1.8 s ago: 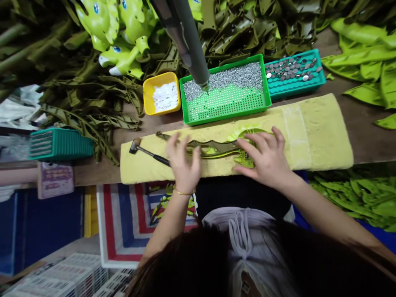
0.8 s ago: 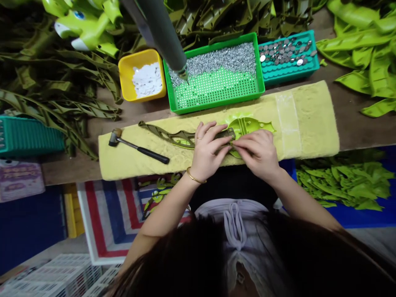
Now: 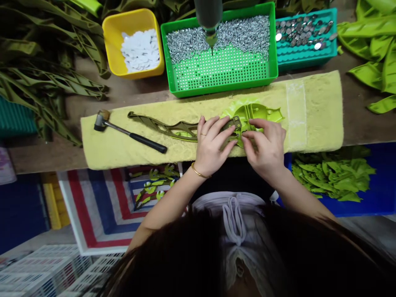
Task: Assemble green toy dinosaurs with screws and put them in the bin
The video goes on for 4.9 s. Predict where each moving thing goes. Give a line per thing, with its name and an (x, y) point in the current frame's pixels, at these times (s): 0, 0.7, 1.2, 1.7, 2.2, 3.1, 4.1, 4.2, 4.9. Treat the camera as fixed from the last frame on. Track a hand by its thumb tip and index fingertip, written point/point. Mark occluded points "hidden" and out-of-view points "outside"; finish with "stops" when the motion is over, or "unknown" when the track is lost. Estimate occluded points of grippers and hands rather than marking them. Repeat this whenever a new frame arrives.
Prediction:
long olive openwork limb: (183, 129) (183, 128) (182, 127) (176, 127) (173, 121) (172, 127) (163, 129) stops
green dinosaur head back shell: (249, 116) (249, 115) (251, 117) (247, 115) (242, 107) (234, 116) (252, 125) hidden hidden
green dinosaur face shell with blue eye: hidden hidden hidden hidden hidden hidden (319, 117) (260, 127) (227, 116)
left hand: (237, 141)/(234, 130) (245, 143)/(241, 139) (243, 137)/(239, 138) (241, 130)/(232, 136) (235, 127)/(227, 134) (230, 142)/(225, 130) (227, 152)/(240, 116) (201, 103)/(229, 106) (190, 143)/(189, 144)
right hand: (245, 139)/(244, 137) (254, 138)/(250, 133) (250, 145)/(248, 142) (245, 140)/(244, 140) (239, 138)/(238, 142) unknown

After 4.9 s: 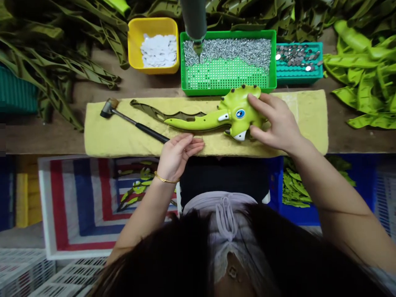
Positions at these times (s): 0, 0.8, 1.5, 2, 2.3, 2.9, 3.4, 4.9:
long olive openwork limb: (173, 116) (166, 105) (161, 97) (160, 113) (156, 78) (184, 94) (180, 99) (167, 93)
green dinosaur face shell with blue eye: (230, 116) (230, 116) (246, 101) (283, 106) (234, 102) (247, 116) (262, 117) (252, 110)
left hand: (194, 137)/(193, 138) (190, 111)/(191, 117) (222, 114)/(224, 102) (215, 116)/(219, 105) (199, 111)/(221, 91) (261, 118)/(261, 81) (258, 132)/(278, 97) (259, 120)/(255, 107)
right hand: (253, 128)/(247, 99) (250, 128)/(250, 102) (277, 115)/(277, 99) (220, 115)/(217, 104) (294, 51)/(275, 45) outside unknown

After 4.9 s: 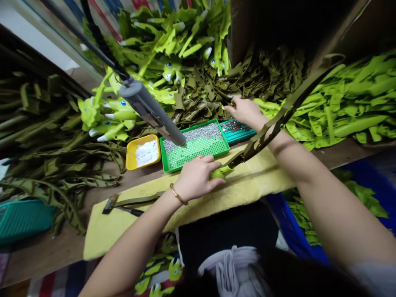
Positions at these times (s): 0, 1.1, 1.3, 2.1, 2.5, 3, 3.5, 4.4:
long olive openwork limb: (145, 200) (138, 197) (146, 199) (155, 188) (160, 186) (178, 197) (180, 196) (174, 189)
green dinosaur face shell with blue eye: (218, 172) (214, 167) (218, 178) (224, 180) (222, 181) (218, 173) (218, 176) (210, 172)
olive openwork limb with handle: (278, 122) (266, 114) (280, 131) (260, 121) (260, 123) (264, 127) (267, 130) (268, 126)
short olive handle cover: hidden (233, 155) (243, 164) (238, 152) (241, 150) (248, 153) (247, 157) (242, 158)
lime green tapered cover: hidden hidden hidden hidden hidden (267, 144) (263, 142) (262, 138)
left hand: (225, 180)/(220, 168) (226, 172)/(222, 159) (236, 189)/(226, 165) (240, 159)/(237, 150) (245, 158)/(238, 157) (253, 160)/(246, 137) (253, 164)/(253, 141) (248, 165)/(247, 148)
right hand: (229, 110)/(234, 108) (224, 167)/(231, 154) (222, 175)/(226, 165) (289, 131)/(299, 126) (267, 116)/(261, 111) (286, 124)/(265, 127) (276, 133)/(257, 130) (271, 137)/(262, 143)

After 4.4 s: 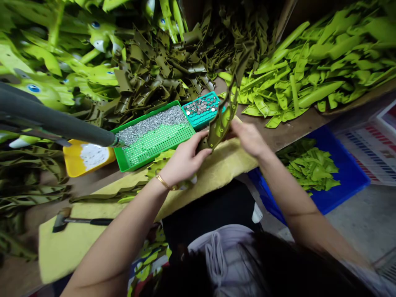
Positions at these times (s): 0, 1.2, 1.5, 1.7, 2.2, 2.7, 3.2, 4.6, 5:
grey electric screwdriver: (43, 117) (43, 117) (43, 117) (43, 117) (43, 117) (43, 117) (43, 117) outside (157, 89)
long olive openwork limb: (118, 196) (110, 195) (110, 195) (110, 195) (122, 191) (117, 185) hidden (90, 199) (74, 202)
green dinosaur face shell with blue eye: (162, 167) (169, 188) (169, 188) (169, 188) (157, 177) (172, 187) (189, 168) (134, 196) (112, 196)
olive openwork limb with handle: (228, 103) (217, 134) (220, 137) (219, 138) (223, 126) (225, 133) (235, 113) (214, 150) (178, 157)
short olive handle cover: (205, 144) (197, 167) (195, 168) (193, 171) hidden hidden hidden hidden (164, 175)
lime green tapered cover: hidden (220, 146) (212, 154) (212, 150) (220, 138) (212, 151) (217, 139) (186, 163) (186, 163)
left hand: (212, 151)/(211, 132) (210, 152)/(211, 156) (214, 155)/(206, 157) (215, 164)/(209, 159) (217, 162)/(210, 153) (220, 166)/(210, 156) (230, 142)/(212, 146) (190, 184)/(189, 173) (169, 180)/(170, 169)
right hand: (232, 116)/(227, 124) (217, 155)/(213, 144) (210, 162)/(204, 152) (210, 161)/(206, 149) (213, 153)/(216, 156) (229, 135)/(236, 148) (232, 124)/(232, 140) outside/(21, 119) (131, 106)/(142, 104)

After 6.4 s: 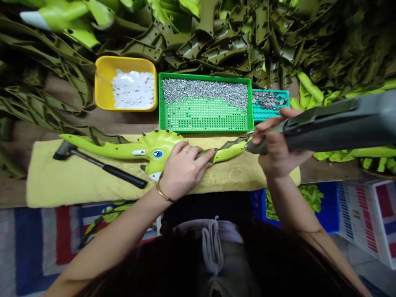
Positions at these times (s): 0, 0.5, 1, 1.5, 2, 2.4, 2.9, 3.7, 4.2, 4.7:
grey electric screwdriver: (328, 125) (289, 67) (285, 169) (294, 140) (288, 93) (322, 95) (289, 136) (285, 91) (298, 148) (263, 190)
long olive openwork limb: (111, 139) (103, 135) (105, 141) (107, 140) (107, 137) (107, 136) (107, 138) (105, 137) (114, 139) (115, 141)
green dinosaur face shell with blue eye: (153, 152) (151, 151) (153, 152) (159, 152) (158, 152) (157, 151) (158, 151) (158, 151) (172, 152) (172, 154)
olive openwork limb with handle: (232, 143) (227, 143) (228, 145) (227, 146) (228, 143) (231, 143) (222, 151) (229, 145) (218, 155) (209, 160)
short olive handle cover: (206, 156) (206, 155) (210, 157) (215, 156) (213, 155) (213, 154) (213, 155) (204, 157) (211, 159) (206, 163)
left hand: (210, 161)/(214, 152) (210, 161)/(213, 152) (210, 161)/(206, 153) (212, 159)/(210, 151) (212, 159)/(211, 149) (213, 160)/(208, 151) (212, 160)/(206, 154) (166, 167)/(156, 165) (178, 168)/(166, 165) (176, 169)/(165, 168)
right hand: (273, 130)/(281, 112) (243, 75)/(250, 56) (258, 173)/(268, 134) (259, 148)/(271, 110) (243, 100)/(256, 82) (275, 104)/(290, 71) (228, 152)/(240, 116) (238, 99)/(251, 81) (262, 163)/(271, 110) (212, 198)/(219, 148)

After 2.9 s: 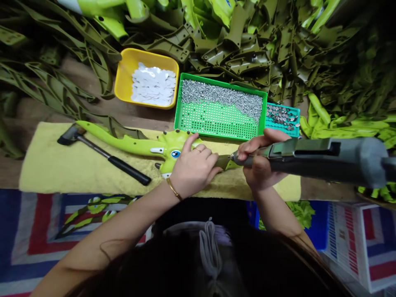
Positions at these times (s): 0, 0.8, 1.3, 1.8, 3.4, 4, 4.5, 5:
grey electric screwdriver: (316, 158) (310, 114) (340, 178) (288, 211) (268, 126) (262, 78) hidden hidden
long olive openwork limb: (124, 131) (123, 129) (133, 133) (132, 136) (133, 134) (141, 131) (140, 130) (142, 133)
green dinosaur face shell with blue eye: (170, 150) (171, 151) (185, 153) (184, 155) (186, 156) (192, 154) (194, 153) (195, 155)
olive openwork limb with handle: (231, 158) (241, 154) (229, 162) (221, 166) (222, 168) (259, 154) hidden hidden
short olive handle cover: (222, 162) (215, 162) (222, 165) (218, 169) (220, 169) (225, 161) hidden hidden
lime green tapered cover: (234, 165) (240, 163) hidden hidden hidden (263, 161) hidden hidden
left hand: (221, 167)/(216, 159) (178, 167)/(165, 163) (190, 170)/(175, 165) (189, 171)/(174, 168) (190, 172)/(177, 169) (196, 172)/(183, 167) (200, 183)/(185, 167) (202, 183)/(187, 169)
right hand: (251, 164)/(269, 132) (265, 115)/(278, 99) (302, 183)/(317, 137) (234, 208)/(249, 160) (220, 145)/(229, 113) (228, 88)/(235, 77) unknown

